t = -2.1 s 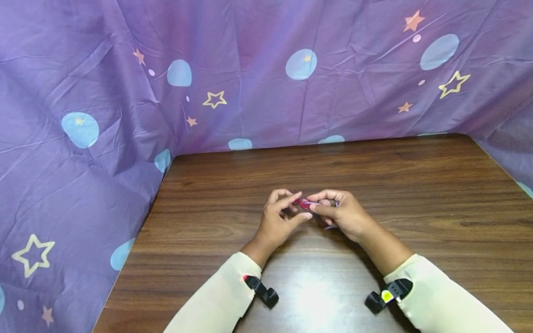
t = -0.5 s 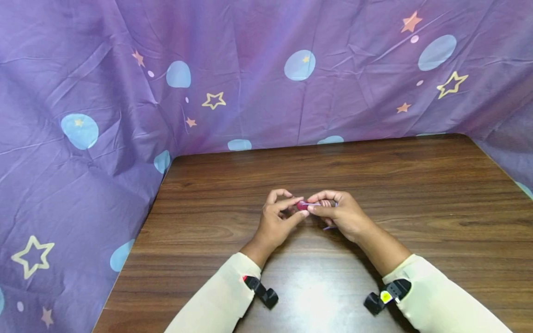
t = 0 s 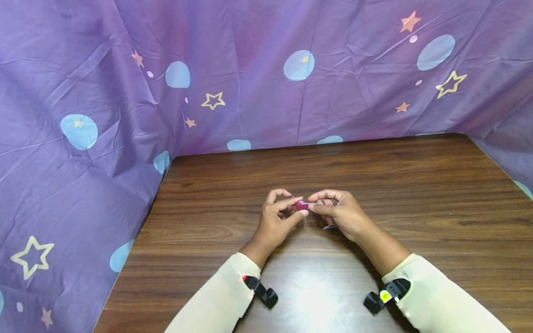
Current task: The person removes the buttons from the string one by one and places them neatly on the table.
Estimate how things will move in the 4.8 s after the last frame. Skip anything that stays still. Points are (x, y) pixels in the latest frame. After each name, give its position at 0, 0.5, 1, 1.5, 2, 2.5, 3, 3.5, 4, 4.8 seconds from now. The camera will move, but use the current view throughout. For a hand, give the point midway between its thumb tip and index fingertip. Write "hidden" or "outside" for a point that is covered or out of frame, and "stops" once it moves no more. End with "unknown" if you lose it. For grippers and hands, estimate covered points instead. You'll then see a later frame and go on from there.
dark magenta button: (301, 205) (301, 205) (300, 205) (300, 204) (298, 201) (296, 199) (305, 196) (313, 195) stops
lilac string with buttons: (321, 204) (323, 203) (327, 201) (333, 198) (337, 194) (348, 192) (352, 196) (354, 201) (356, 202) (357, 209)
left hand: (311, 204) (311, 204) (311, 204) (310, 203) (308, 200) (307, 197) (315, 195) (322, 194) stops
right hand: (315, 204) (317, 203) (319, 200) (324, 195) (329, 191) (342, 182) (353, 187) (356, 193) (357, 193) (361, 202)

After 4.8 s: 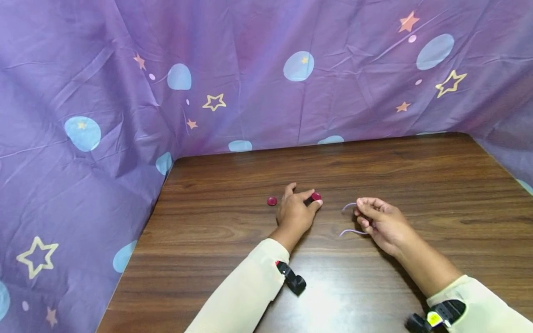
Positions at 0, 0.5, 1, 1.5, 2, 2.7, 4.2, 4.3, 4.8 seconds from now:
left hand: (325, 194) (326, 195) (325, 196) (325, 196) (325, 196) (326, 196) (310, 199) (309, 200) (303, 207)
right hand: (362, 202) (361, 206) (359, 206) (360, 205) (360, 205) (360, 205) (356, 208) (355, 208) (346, 211)

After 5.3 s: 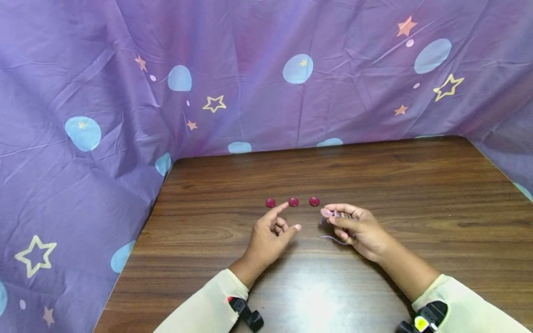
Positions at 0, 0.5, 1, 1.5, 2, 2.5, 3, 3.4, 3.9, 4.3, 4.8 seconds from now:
light pink button: (326, 213) (306, 217) (300, 220) (299, 223) stops
lilac string with buttons: (340, 216) (322, 219) (317, 222) (317, 224) (317, 224) (317, 223) (319, 221) stops
right hand: (334, 213) (314, 217) (308, 221) (308, 224) (308, 225) (309, 222) (312, 221) stops

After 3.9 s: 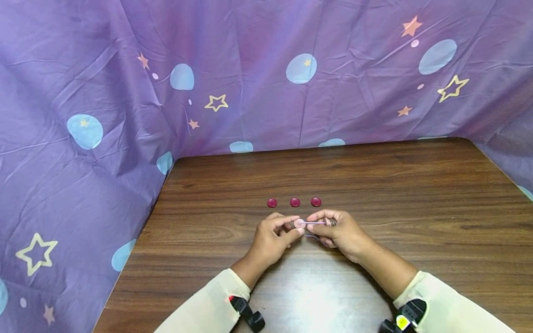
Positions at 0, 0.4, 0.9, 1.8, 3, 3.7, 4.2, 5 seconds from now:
light pink button: (300, 224) (299, 224) (297, 223) (281, 217) (276, 216) stops
left hand: (307, 223) (307, 223) (305, 222) (289, 215) (284, 215) stops
right hand: (314, 224) (315, 224) (316, 223) (317, 222) (325, 212) (324, 212) stops

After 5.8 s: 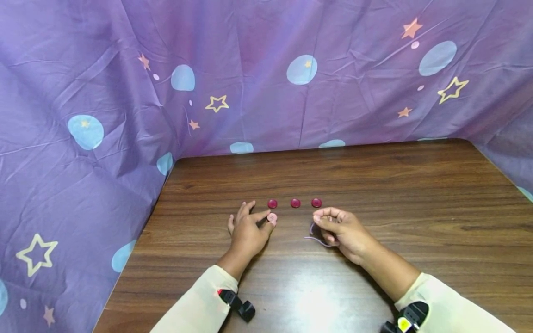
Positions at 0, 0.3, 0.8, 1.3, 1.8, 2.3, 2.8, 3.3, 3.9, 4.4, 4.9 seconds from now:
light pink button: hidden hidden hidden (315, 219) (314, 218) (311, 220) (309, 220) (308, 220) (306, 221) (304, 221) (301, 225)
right hand: (320, 218) (320, 218) (319, 219) (320, 218) (318, 218) (318, 220) (315, 219) (317, 220) (314, 220) (311, 220) (308, 226)

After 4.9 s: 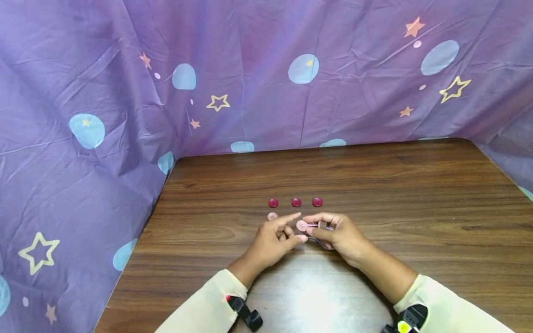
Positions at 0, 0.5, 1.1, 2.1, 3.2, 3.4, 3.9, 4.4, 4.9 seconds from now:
lilac string with buttons: (321, 227) (320, 229) (320, 228) (321, 230) (321, 227) (322, 227) (326, 226) (331, 223) (337, 221)
right hand: (309, 225) (311, 229) (311, 229) (312, 231) (313, 226) (313, 227) (316, 227) (320, 224) (324, 221)

